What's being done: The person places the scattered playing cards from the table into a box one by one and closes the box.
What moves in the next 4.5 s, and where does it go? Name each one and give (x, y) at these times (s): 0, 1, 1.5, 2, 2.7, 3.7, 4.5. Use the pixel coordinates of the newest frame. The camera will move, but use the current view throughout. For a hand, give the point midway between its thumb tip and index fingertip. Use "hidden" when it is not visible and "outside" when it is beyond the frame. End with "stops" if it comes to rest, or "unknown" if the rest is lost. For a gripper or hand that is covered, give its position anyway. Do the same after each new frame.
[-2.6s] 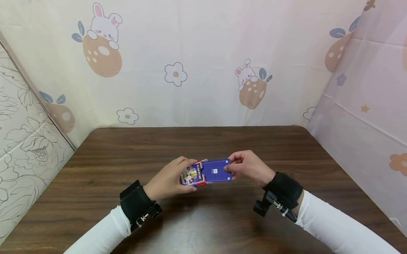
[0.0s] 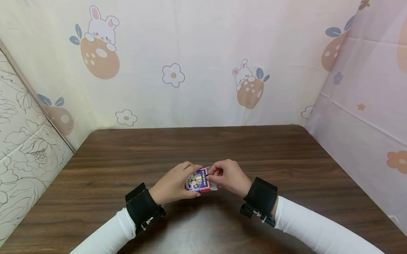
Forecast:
red and purple playing card box: (198, 181) (190, 153) (192, 155) (193, 156) (193, 158) (196, 161) (192, 159)
left hand: (208, 182) (200, 153) (203, 152) (204, 154) (205, 157) (206, 161) (203, 159)
right hand: (215, 179) (220, 153) (217, 147) (216, 145) (212, 154) (214, 153) (209, 155)

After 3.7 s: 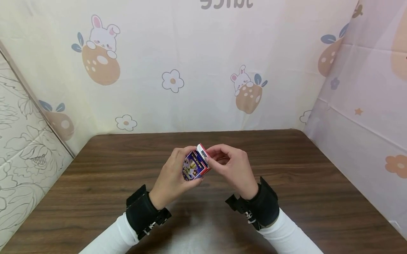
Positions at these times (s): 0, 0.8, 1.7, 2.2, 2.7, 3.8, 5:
right hand: (213, 157) (207, 159) (212, 156) (211, 158) (210, 157) (203, 159) (217, 158)

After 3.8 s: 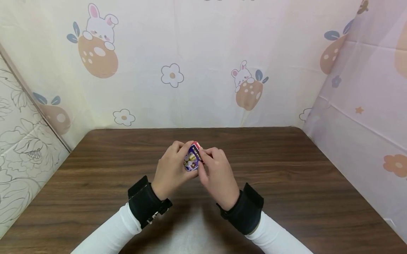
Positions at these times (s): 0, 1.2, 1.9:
red and purple playing card box: (192, 157) (192, 157) (202, 173)
left hand: (204, 157) (200, 160) (209, 174)
right hand: (204, 156) (217, 155) (230, 159)

